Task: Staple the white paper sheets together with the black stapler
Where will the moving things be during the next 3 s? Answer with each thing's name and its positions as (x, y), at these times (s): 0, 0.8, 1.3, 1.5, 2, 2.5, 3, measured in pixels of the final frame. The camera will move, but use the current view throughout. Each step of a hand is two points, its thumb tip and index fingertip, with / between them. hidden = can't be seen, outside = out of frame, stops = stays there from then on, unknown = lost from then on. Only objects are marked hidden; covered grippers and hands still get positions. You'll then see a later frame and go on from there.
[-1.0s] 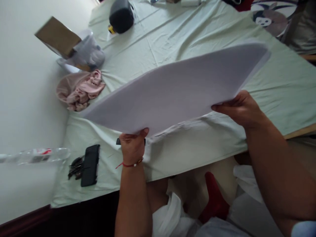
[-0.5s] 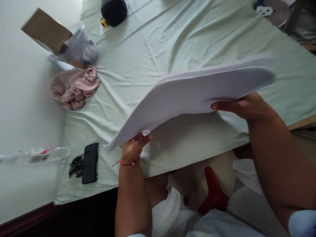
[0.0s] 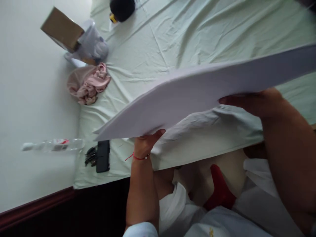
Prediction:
stack of white paper sheets: (193, 94) (191, 78) (194, 75) (192, 100) (194, 93) (192, 84) (192, 75)
left hand: (162, 128)/(155, 122) (158, 117)/(159, 114) (159, 119)/(157, 114) (156, 119)/(151, 113) (163, 122)/(156, 116) (164, 121)/(161, 114) (169, 129)/(132, 99)
right hand: (216, 102)/(223, 93) (215, 95)/(218, 91) (219, 93)/(223, 87) unknown

